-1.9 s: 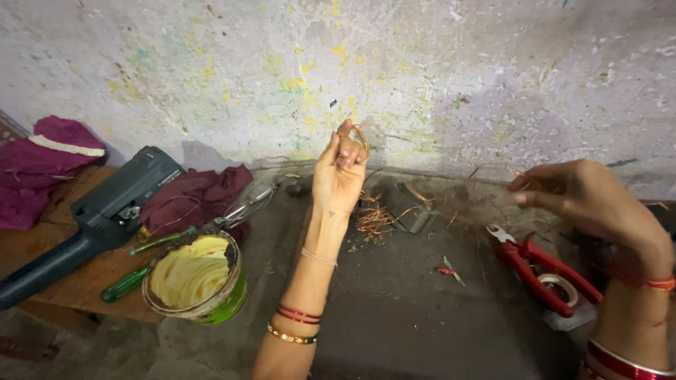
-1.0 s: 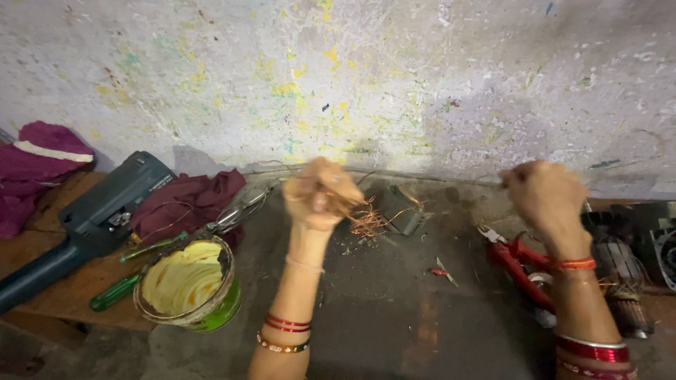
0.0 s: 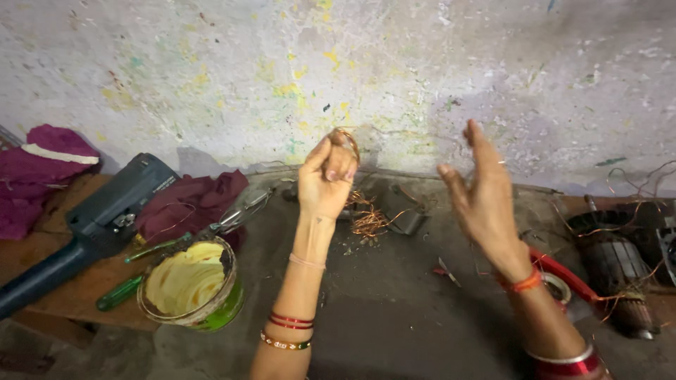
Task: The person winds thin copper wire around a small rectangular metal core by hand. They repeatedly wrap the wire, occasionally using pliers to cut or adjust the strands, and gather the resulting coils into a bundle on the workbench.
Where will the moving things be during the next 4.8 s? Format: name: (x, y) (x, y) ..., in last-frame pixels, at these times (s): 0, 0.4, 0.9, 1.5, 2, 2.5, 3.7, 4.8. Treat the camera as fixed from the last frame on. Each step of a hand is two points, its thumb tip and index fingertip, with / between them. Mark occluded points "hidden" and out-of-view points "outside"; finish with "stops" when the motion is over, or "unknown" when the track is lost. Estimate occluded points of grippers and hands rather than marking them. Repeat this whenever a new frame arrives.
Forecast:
small copper wire coil: (349, 145) (319, 138) (379, 167) (363, 146) (395, 161) (422, 184) (413, 161) (410, 166)
left hand: (323, 138)/(338, 143) (273, 136)/(317, 111) (370, 157)/(392, 166) (300, 125)/(379, 138) (392, 172)/(404, 152) (425, 198)/(440, 191) (415, 177)/(418, 157) (415, 183)/(414, 151)
right hand: (448, 163)/(472, 124) (432, 197)/(430, 198) (472, 194)/(478, 218) (417, 188)/(413, 196) (410, 201)/(413, 197) (434, 184)/(449, 174) (408, 171)/(404, 151) (417, 177)/(405, 143)

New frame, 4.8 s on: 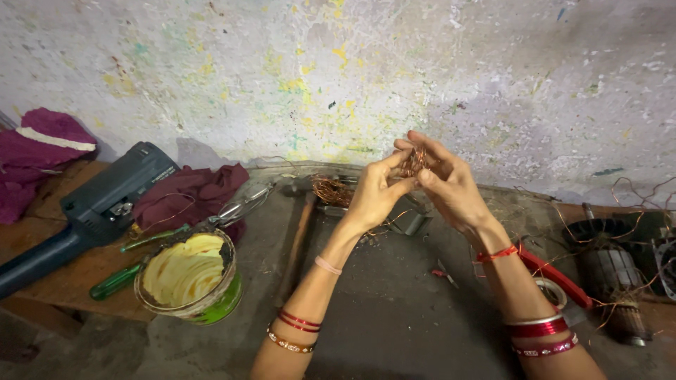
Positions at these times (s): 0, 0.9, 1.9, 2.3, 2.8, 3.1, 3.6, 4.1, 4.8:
small copper wire coil: (414, 161) (421, 161) (422, 160) (420, 161) (427, 159) (407, 167) (328, 182) (332, 184) (339, 188)
left hand: (418, 179)/(418, 147) (417, 178)/(424, 172) (418, 178)/(419, 159) (416, 173)/(417, 159) (416, 177)/(425, 168) (404, 174)/(413, 163) (333, 193)/(331, 174) (376, 212)/(374, 197) (372, 223)/(375, 214)
right hand: (422, 173)/(410, 138) (416, 165)/(412, 158) (416, 162)/(411, 149) (423, 161)/(410, 148) (424, 160)/(413, 160) (416, 164)/(414, 143) (434, 150)/(425, 143) (432, 151)/(421, 149) (489, 163)/(490, 166)

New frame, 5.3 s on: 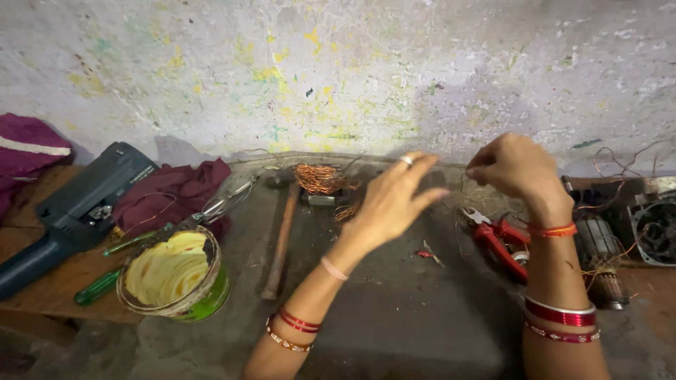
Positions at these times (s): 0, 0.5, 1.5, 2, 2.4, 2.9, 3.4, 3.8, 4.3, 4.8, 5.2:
long kinked copper wire strand: (597, 174) (508, 144) (500, 143) (484, 166) (465, 174) (432, 144) (418, 158) (425, 163) (495, 160) (458, 195) (476, 188)
left hand: (444, 188)/(435, 160) (438, 197)/(438, 188) (442, 187)/(440, 166) (471, 217)/(457, 159) (451, 187)/(470, 202) (385, 146)/(403, 151) (351, 134)/(363, 134) (358, 138)/(368, 138) (333, 130)/(342, 128) (358, 135)/(369, 137) (403, 170)/(408, 176)
right hand: (473, 175)/(471, 170) (520, 128)/(511, 121) (516, 129)/(511, 123) (490, 158)/(477, 158) (476, 167)/(471, 159) (462, 153)/(443, 147) (419, 182)/(423, 174) (427, 195)/(420, 195) (492, 238)/(500, 235) (547, 283)/(584, 287) (553, 295)/(576, 292)

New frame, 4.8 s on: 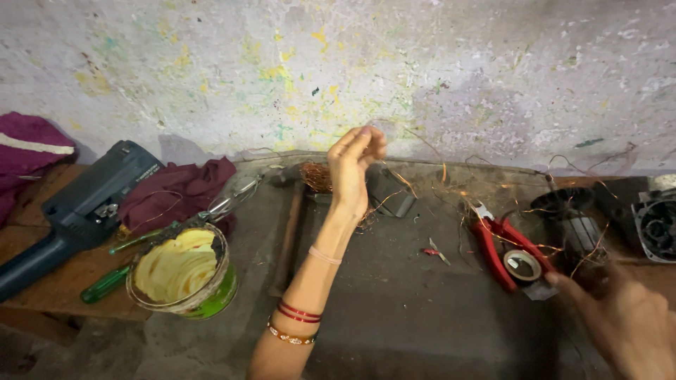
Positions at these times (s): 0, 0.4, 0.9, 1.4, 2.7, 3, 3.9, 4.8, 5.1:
long kinked copper wire strand: (465, 192) (482, 185) (524, 277) (623, 127) (473, 151) (484, 147) (469, 126) (504, 118) (490, 98)
left hand: (366, 132)/(376, 134) (411, 167)/(416, 173) (463, 271)/(481, 248) (481, 279)/(506, 248) (436, 167)/(444, 188) (456, 185)/(484, 205) (471, 201)/(483, 227) (488, 313)/(492, 331) (429, 179)/(448, 197)
right hand: (552, 280)/(588, 284) (556, 292)/(579, 290) (674, 269)/(659, 270) (619, 183)/(606, 197) (496, 249)/(496, 219) (561, 240)/(537, 247) (474, 245)/(494, 197) (548, 148)/(528, 162) (544, 92)/(524, 106)

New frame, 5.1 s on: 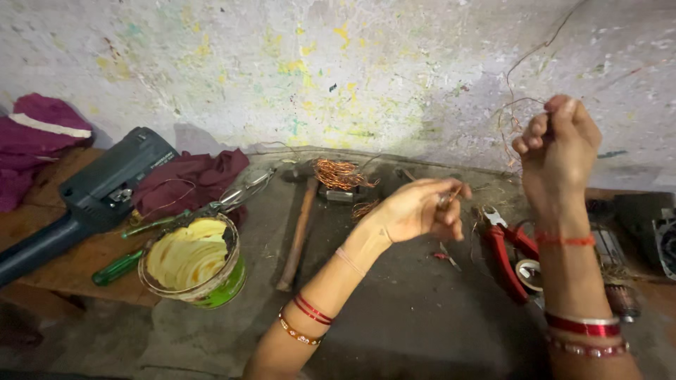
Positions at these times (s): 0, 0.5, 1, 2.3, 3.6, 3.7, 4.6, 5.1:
long kinked copper wire strand: (518, 100) (516, 104) (570, 101) (536, 135) (549, 119) (550, 118) (558, 113) (535, 105)
left hand: (448, 179)/(466, 199) (403, 156)/(423, 131) (406, 165)/(417, 175) (412, 162)/(411, 176) (381, 107)/(384, 85) (395, 122)/(401, 103) (387, 127)/(414, 119) (408, 149)/(422, 111)
right hand: (574, 96)/(552, 110) (500, 116)/(489, 128) (551, 105)/(535, 101) (434, 146)/(439, 144) (407, 174)/(422, 180) (408, 177)/(420, 180) (440, 143)/(444, 143) (415, 174)/(417, 173)

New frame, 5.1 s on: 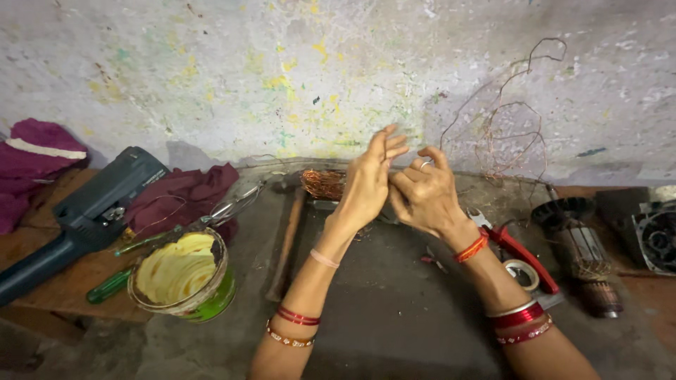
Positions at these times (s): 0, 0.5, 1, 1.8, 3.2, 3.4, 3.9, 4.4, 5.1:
long kinked copper wire strand: (502, 116) (510, 126) (490, 129) (520, 153) (503, 148) (491, 132) (510, 146) (505, 146) (505, 149)
left hand: (386, 161)/(397, 125) (400, 160)/(389, 174) (336, 124)/(380, 135) (403, 163)/(397, 147) (340, 130)/(350, 146) (336, 130)/(348, 150) (300, 122)/(354, 115) (396, 157)/(387, 125) (396, 160)/(398, 177)
right hand: (394, 185)/(397, 184) (399, 173)/(405, 160) (413, 158)/(418, 152) (409, 169)/(410, 163) (429, 211)/(425, 205) (449, 165)/(445, 166) (425, 180)/(422, 178) (414, 183)/(414, 184) (449, 142)/(429, 151)

